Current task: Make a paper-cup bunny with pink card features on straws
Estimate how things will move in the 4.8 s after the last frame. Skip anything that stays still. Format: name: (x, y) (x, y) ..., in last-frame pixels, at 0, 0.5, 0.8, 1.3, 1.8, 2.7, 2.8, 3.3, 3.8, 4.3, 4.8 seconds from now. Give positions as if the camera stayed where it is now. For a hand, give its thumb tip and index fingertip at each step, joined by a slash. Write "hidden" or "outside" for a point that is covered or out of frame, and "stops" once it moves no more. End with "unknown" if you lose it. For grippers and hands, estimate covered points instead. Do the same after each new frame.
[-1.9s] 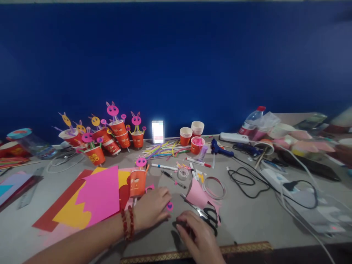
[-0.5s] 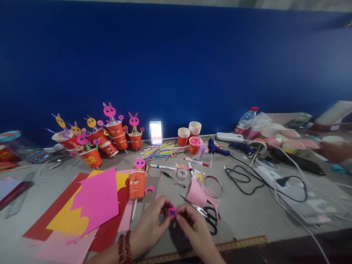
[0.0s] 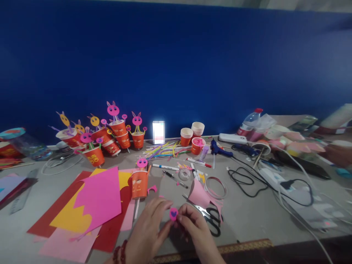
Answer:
small pink card circle with blue heart: (174, 214) (171, 215) (175, 209) (175, 212) (174, 212) (179, 207) (179, 207) (175, 206) (177, 210) (175, 210) (172, 210)
left hand: (168, 219)/(174, 206) (171, 221)/(173, 212) (143, 185)/(135, 172) (137, 180)/(129, 170) (137, 187)/(124, 174) (178, 209)/(182, 204) (178, 209)/(182, 204) (172, 210)/(177, 203) (173, 214)/(177, 205) (170, 215)/(175, 205) (169, 213)/(172, 206)
right hand: (176, 213)/(180, 221) (175, 212)/(178, 220) (178, 209)/(180, 217) (180, 211)/(180, 219) (179, 210)/(179, 219) (183, 209)/(185, 216) (183, 209)/(185, 216) (190, 207)/(190, 215) (181, 209)/(180, 216) (179, 210)/(181, 219) (184, 211)/(185, 222)

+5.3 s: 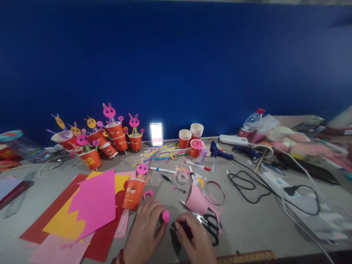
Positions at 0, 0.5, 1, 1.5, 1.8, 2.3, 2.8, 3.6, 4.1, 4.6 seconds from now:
small pink card circle with blue heart: (166, 216) (168, 214) (171, 213) (170, 210) hidden hidden hidden hidden hidden hidden
thin roll of tape: (215, 192) (215, 192) (215, 193) (219, 184) (204, 210) (186, 201) (184, 199) (186, 201) (178, 195) (219, 207)
left hand: (164, 220)/(168, 212) (165, 222)/(173, 216) (167, 212)/(172, 210) (170, 211)/(176, 203) (193, 223)/(200, 212) (187, 216)/(193, 219) (185, 218)/(194, 219) (187, 217)/(196, 216) (179, 213)/(185, 209) (174, 206)/(180, 198)
right hand: (178, 223)/(176, 227) (174, 224)/(172, 229) (210, 201)/(208, 200) (224, 199)/(221, 200) (215, 217)/(217, 221) (201, 216)/(198, 210) (200, 214)/(199, 215) (200, 217)/(200, 224) (241, 223)/(237, 221) (230, 212)/(223, 198)

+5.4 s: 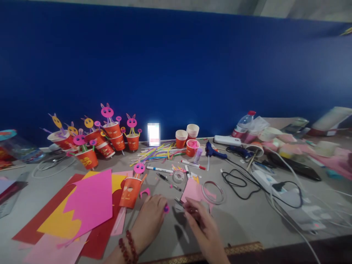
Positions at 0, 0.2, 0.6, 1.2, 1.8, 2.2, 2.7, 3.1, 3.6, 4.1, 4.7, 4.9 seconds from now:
small pink card circle with blue heart: (166, 208) (170, 213) (168, 217) (165, 210) (165, 209) (166, 212) (166, 212) (166, 209) (166, 210) (168, 211) (171, 199) (168, 206)
left hand: (162, 209)/(168, 208) (168, 211)/(169, 213) (165, 217)/(166, 214) (162, 210)/(160, 216) (162, 209)/(163, 217) (163, 208)/(165, 216) (165, 209)/(167, 216) (165, 209)/(165, 217) (164, 211)/(163, 218) (164, 212)/(163, 221) (161, 213)/(162, 220) (159, 210)/(160, 216)
right hand: (189, 214)/(186, 202) (181, 212)/(179, 199) (170, 220)/(169, 205) (172, 211)/(177, 197) (169, 209)/(169, 216) (170, 209)/(170, 217) (171, 209)/(170, 215) (171, 212)/(167, 211) (171, 210)/(171, 212) (173, 208)/(174, 215) (171, 211)/(172, 204) (171, 208)/(171, 209)

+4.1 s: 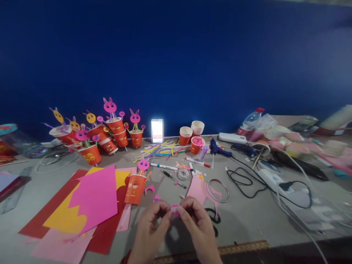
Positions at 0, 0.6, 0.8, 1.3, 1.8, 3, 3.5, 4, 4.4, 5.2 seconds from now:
small pink card circle with blue heart: (175, 210) (177, 198) (175, 204) (169, 204) (166, 200) (165, 204) (165, 204) (166, 205) (166, 206) (164, 206)
left hand: (171, 210)/(170, 219) (168, 211)/(168, 218) (165, 208)/(167, 214) (165, 208)/(166, 211) (164, 204)/(165, 207) (162, 210)/(167, 211) (162, 210)/(166, 213) (162, 211)/(166, 216) (162, 212)/(165, 217) (161, 206)/(159, 215)
right hand: (180, 206)/(181, 213) (178, 209)/(178, 202) (179, 206)/(178, 207) (174, 206)/(175, 200) (172, 202)/(168, 202) (171, 206)/(163, 208) (172, 206)/(164, 210) (172, 206)/(166, 211) (171, 207)/(166, 213) (188, 191)/(185, 195)

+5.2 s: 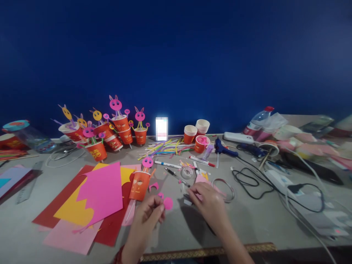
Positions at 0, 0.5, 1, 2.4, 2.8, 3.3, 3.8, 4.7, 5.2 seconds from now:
small pink card circle with blue heart: (168, 203) (170, 201) (170, 204) (170, 208) (167, 211) (170, 212) (171, 207) (170, 197) (178, 183)
red paper-cup bunny with pink face and orange straws: (140, 185) (140, 185) (140, 185) (140, 185) (140, 185) (140, 185) (140, 185) (143, 185) (152, 195)
left hand: (166, 203)/(163, 212) (166, 204)/(166, 211) (168, 208)/(168, 215) (164, 205)/(163, 215) (165, 205)/(161, 214) (167, 207)/(164, 216) (168, 203)/(166, 210) (144, 181)/(135, 169) (159, 200)/(142, 181)
right hand: (193, 189)/(190, 193) (173, 208)/(173, 205) (177, 210)/(171, 201) (174, 211)/(170, 201) (171, 233)/(167, 206) (178, 213)/(171, 215) (174, 206)/(178, 212) (173, 194)/(176, 200) (182, 180)/(184, 186)

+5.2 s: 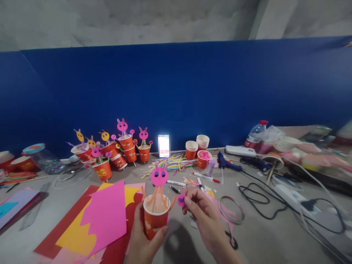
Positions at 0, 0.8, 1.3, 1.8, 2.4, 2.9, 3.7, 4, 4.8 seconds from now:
small pink card circle with blue heart: (181, 200) (179, 195) (179, 194) (180, 197) (183, 197) (179, 199) (189, 210) stops
red paper-cup bunny with pink face and orange straws: (157, 216) (160, 218) (160, 219) (160, 221) (161, 223) (159, 223) (169, 230) (168, 229) (165, 221)
left hand: (164, 221)/(146, 200) (168, 221)/(149, 203) (167, 221)/(151, 205) (168, 223)/(150, 206) (169, 224)/(150, 209) (167, 225)/(148, 208) (171, 234)/(156, 212) (167, 234)/(157, 211) (165, 228)/(154, 203)
right hand: (186, 197)/(188, 204) (183, 195)/(184, 201) (183, 195)/(183, 202) (177, 196)/(178, 201) (178, 199)/(178, 203) (174, 202)/(175, 204) (171, 192)/(174, 193) (169, 194)/(174, 195) (171, 185)/(174, 186)

